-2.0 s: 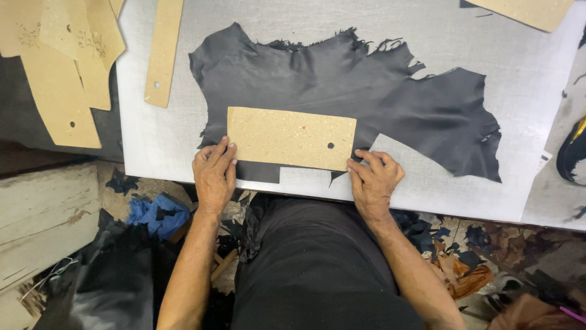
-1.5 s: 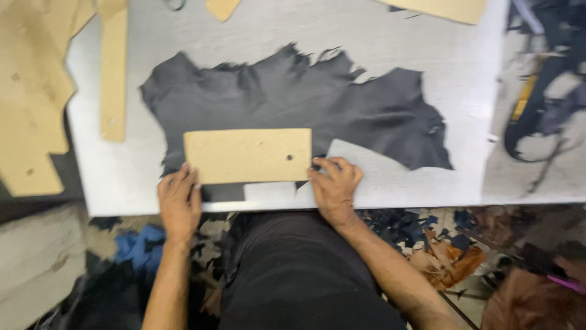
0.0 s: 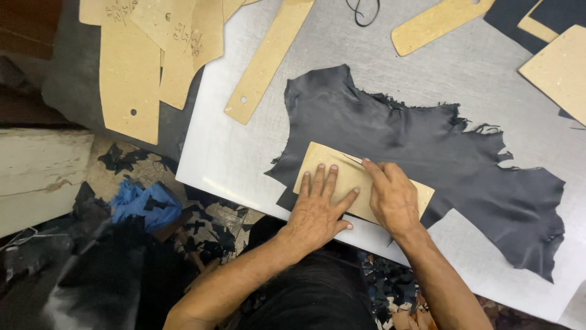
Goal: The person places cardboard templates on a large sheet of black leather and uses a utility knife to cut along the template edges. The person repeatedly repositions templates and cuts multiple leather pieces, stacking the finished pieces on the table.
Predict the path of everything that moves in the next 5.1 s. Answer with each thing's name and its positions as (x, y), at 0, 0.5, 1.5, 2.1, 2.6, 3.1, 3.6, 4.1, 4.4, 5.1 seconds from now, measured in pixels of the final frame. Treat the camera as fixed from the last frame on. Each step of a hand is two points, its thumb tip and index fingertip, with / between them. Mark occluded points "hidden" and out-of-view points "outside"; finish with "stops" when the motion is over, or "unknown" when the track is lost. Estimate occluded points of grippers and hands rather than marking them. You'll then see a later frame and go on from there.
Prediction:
rectangular cardboard template with hole: (364, 186) (364, 186) (364, 186) (364, 186) (364, 186) (364, 186) (364, 186) (364, 186) (379, 222) hidden
slim metal utility knife: (357, 160) (334, 145) (425, 222) (366, 246) (307, 179) (320, 209) (365, 228) (408, 246) (405, 262) outside
left hand: (354, 228)/(357, 189) (348, 227)/(358, 195) (393, 225)/(414, 201) (374, 193)/(379, 186) (352, 162)/(356, 165) (343, 169)/(371, 165) (331, 158)/(367, 166) (331, 170)/(373, 175) (355, 192)/(389, 175) (435, 226)/(436, 215)
right hand: (380, 180)/(369, 161) (348, 166)/(335, 143) (424, 229)/(430, 213) (358, 256)/(368, 240) (305, 175)/(313, 162) (323, 226)/(319, 205) (352, 216)/(342, 194) (408, 248)/(429, 233) (396, 264)/(394, 260) outside

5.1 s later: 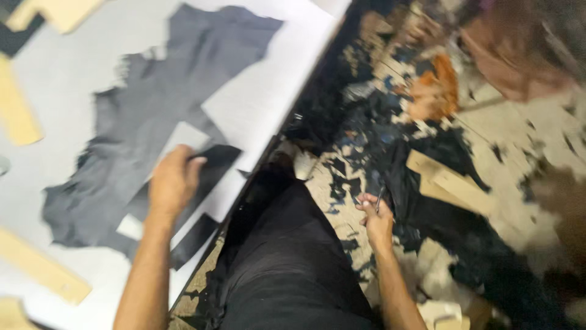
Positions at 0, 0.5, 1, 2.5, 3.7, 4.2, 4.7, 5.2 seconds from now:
slim metal utility knife: (379, 202) (244, 60) (43, 52) (75, 112) (73, 109) (23, 180) (96, 101) (182, 172)
rectangular black leather piece: (192, 179) (199, 130) (77, 122) (40, 170) outside stops
rectangular black leather piece: hidden hidden hidden hidden outside (24, 255) (34, 220) (108, 243)
left hand: (199, 162)/(190, 157) (159, 178)/(160, 174) (102, 165)/(96, 154) (29, 228)/(14, 236) (58, 280)/(45, 279) (64, 297)/(65, 306) (24, 284)/(28, 285) (68, 290)/(71, 291)
right hand: (365, 198)/(363, 191) (199, 77)/(195, 70) outside (26, 102)/outside (13, 129)/outside (3, 207)/(3, 195) (49, 154)/(38, 139) (149, 201)/(147, 187)

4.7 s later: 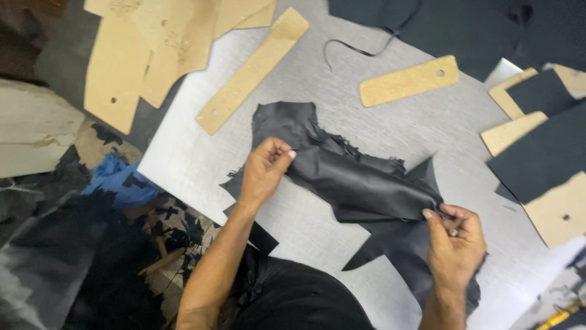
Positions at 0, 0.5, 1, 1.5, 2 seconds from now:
slim metal utility knife: (452, 229) (365, 259) (426, 250) stops
rectangular black leather piece: (364, 185) (319, 217) (307, 207) (309, 206) (313, 212)
left hand: (293, 151)/(290, 151) (270, 167)/(267, 167) (260, 164)/(263, 158) (267, 165)/(265, 164) (262, 173)/(263, 162)
right hand: (425, 212)/(440, 207) (358, 260)/(368, 254) (318, 235)/(331, 217) (247, 210)/(270, 181) (344, 202)/(349, 182)

